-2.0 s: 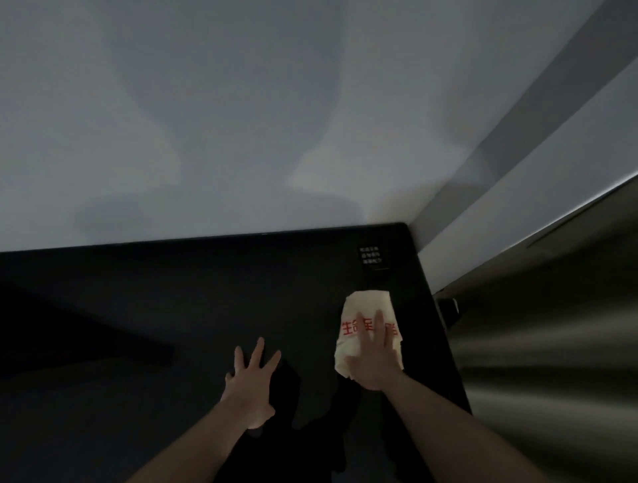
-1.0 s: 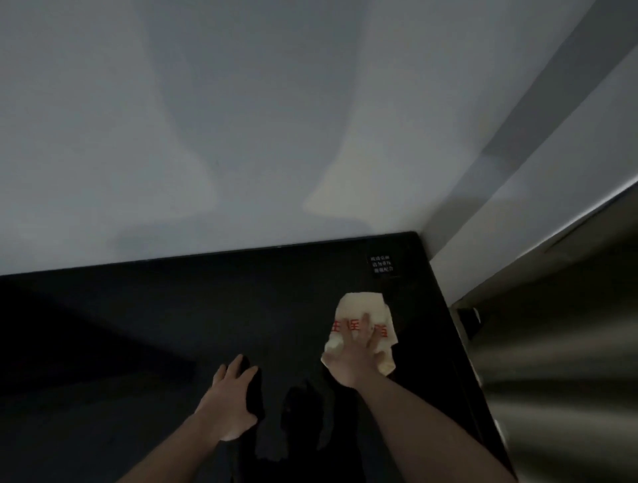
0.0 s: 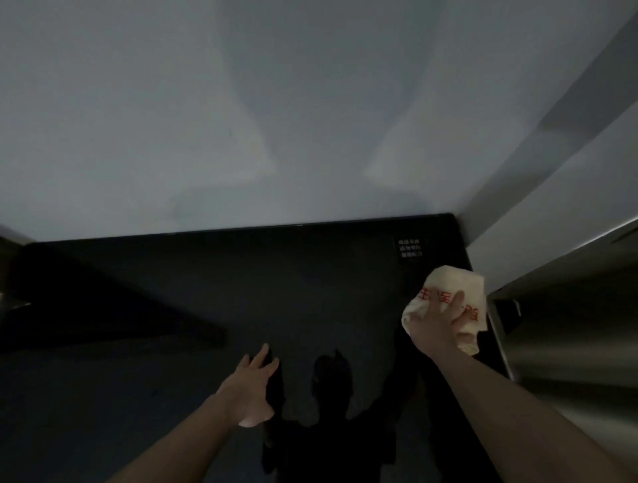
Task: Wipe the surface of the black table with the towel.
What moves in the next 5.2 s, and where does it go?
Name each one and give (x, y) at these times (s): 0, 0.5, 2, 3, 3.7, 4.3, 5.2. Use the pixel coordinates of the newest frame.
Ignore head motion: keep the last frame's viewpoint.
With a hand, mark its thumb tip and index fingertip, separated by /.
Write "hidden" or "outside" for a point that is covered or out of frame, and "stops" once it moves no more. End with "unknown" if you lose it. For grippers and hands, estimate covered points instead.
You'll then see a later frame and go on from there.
cream towel with red lettering: (448, 308) (332, 331) (319, 323) (185, 373) (120, 358) outside outside
left hand: (273, 408)/(271, 352) (232, 417)/(230, 361) (137, 420)/(168, 356) outside/(18, 358) outside/(18, 356) outside outside
right hand: (408, 314)/(430, 289) (296, 360)/(310, 320) (293, 335)/(330, 308) (159, 387)/(202, 357) (91, 367)/(133, 344) outside (56, 449)/(103, 392)

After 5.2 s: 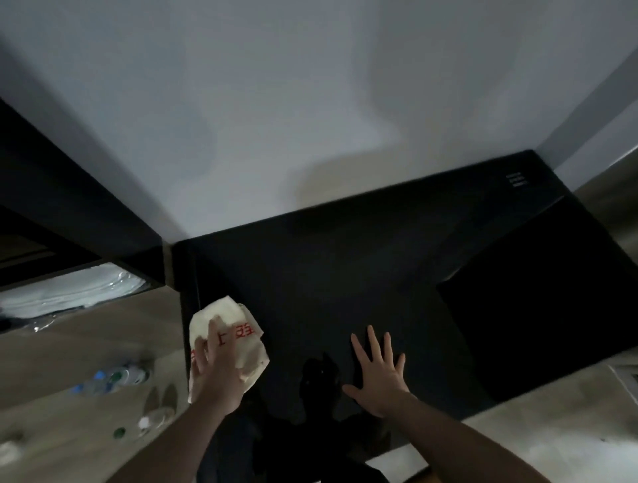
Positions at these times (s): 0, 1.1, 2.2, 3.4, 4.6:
cream towel with red lettering: (225, 345) (215, 299) (337, 275) (484, 232) (555, 201)
left hand: (241, 371)/(226, 323) (229, 323)/(219, 282) (339, 305)/(335, 265) (476, 257)/(469, 224) (508, 285)/(474, 242)
right hand: (344, 385)/(356, 333) (363, 367)/(370, 317) (459, 327)/(456, 283) (546, 265)/(541, 231) (545, 225)/(534, 195)

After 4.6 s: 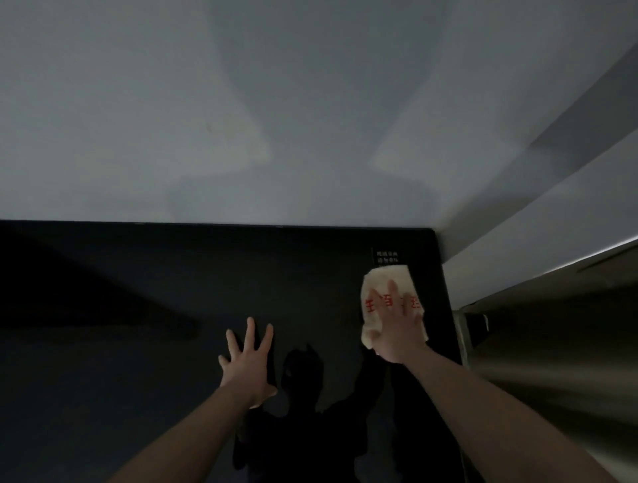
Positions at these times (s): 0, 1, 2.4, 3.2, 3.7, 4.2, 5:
cream towel with red lettering: (392, 305) (424, 256) (421, 270) (323, 288) (334, 271) (307, 262) (67, 262)
left hand: (275, 391)/(268, 324) (274, 390)/(271, 319) (273, 388)/(271, 318) (122, 365)/(137, 297) (107, 365)/(125, 292) (106, 366)/(125, 292) outside
right hand: (368, 329)/(374, 289) (403, 278)/(403, 240) (395, 284)/(405, 248) (309, 313)/(330, 274) (314, 282)/(340, 254) (288, 271)/(314, 245) (47, 290)/(64, 245)

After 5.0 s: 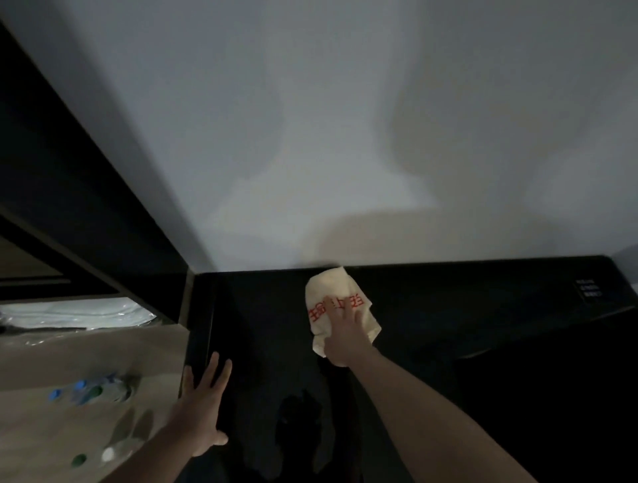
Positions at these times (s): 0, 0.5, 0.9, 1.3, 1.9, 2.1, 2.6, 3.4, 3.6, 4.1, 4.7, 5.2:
cream towel with red lettering: (339, 311) (420, 310) (363, 297) (264, 308) (264, 309) (267, 309) (309, 300) (329, 316) (333, 312) (471, 298) (508, 297) (502, 294)
left hand: (231, 435)/(224, 355) (227, 435)/(227, 354) (225, 436)/(225, 353) (225, 434)/(227, 352) (273, 366)/(277, 313) (268, 355)/(276, 312) (332, 352)/(318, 300) (331, 358)/(326, 311) (342, 357)/(335, 309) (485, 338)/(474, 300) (488, 380)/(463, 327) (484, 396)/(447, 333)
right hand: (326, 340)/(329, 294) (400, 329)/(416, 300) (339, 317)/(359, 281) (266, 329)/(267, 297) (379, 410)/(388, 356) (392, 410)/(400, 357) (442, 412)/(443, 360) (471, 427)/(473, 372) (488, 421)/(489, 368) (560, 399)/(554, 354) (575, 387)/(563, 342) (500, 325)/(498, 283)

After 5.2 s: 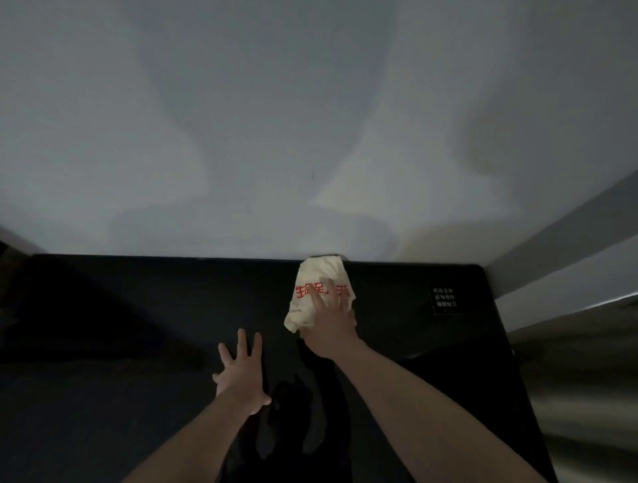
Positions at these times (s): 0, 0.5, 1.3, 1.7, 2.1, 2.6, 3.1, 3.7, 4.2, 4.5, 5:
cream towel with red lettering: (321, 296) (366, 290) (479, 326) (470, 354) (469, 334) (379, 325) (246, 350) (264, 321) (211, 313) (104, 328) (31, 357)
left hand: (270, 400)/(256, 332) (272, 397)/(258, 327) (271, 399)/(258, 327) (270, 400)/(258, 327) (269, 398)/(259, 326) (266, 395)/(259, 330) (70, 401)/(62, 344) (16, 426)/outside (11, 426)/outside (4, 430)/outside outside/(16, 332)
right hand: (300, 327)/(313, 284) (351, 315)/(353, 275) (465, 337)/(485, 313) (435, 352)/(471, 337) (428, 329)/(462, 319) (347, 330)/(373, 307) (195, 370)/(234, 331) (220, 327)/(261, 297) (162, 325)/(200, 292) (55, 358)/(87, 312) (25, 478)/(79, 416)

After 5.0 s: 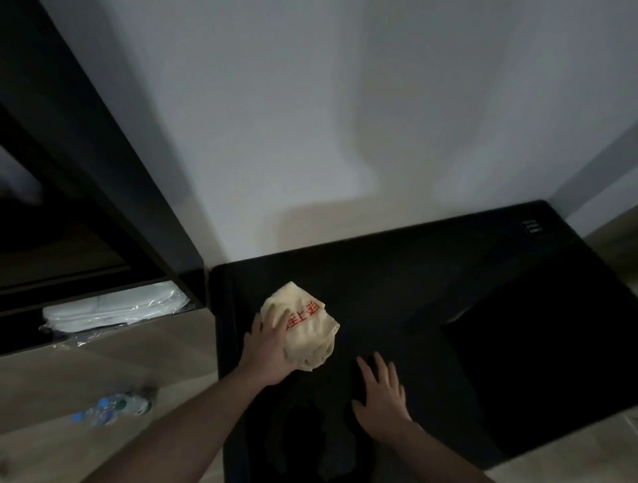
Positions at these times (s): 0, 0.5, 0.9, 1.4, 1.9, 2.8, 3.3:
cream towel with red lettering: (298, 325) (289, 301) (264, 368) outside (341, 464) (532, 406) (526, 413)
left hand: (307, 361)/(283, 307) (306, 329)/(295, 286) (269, 405)/(268, 354) outside/(272, 443) outside/(257, 440) (429, 438)/(418, 399) (426, 449)/(417, 407)
right hand: (353, 398)/(358, 352) (371, 432)/(391, 380) (377, 456)/(386, 408) outside/(311, 447) outside/(331, 428) (513, 422)/(520, 378) (502, 421)/(514, 385)

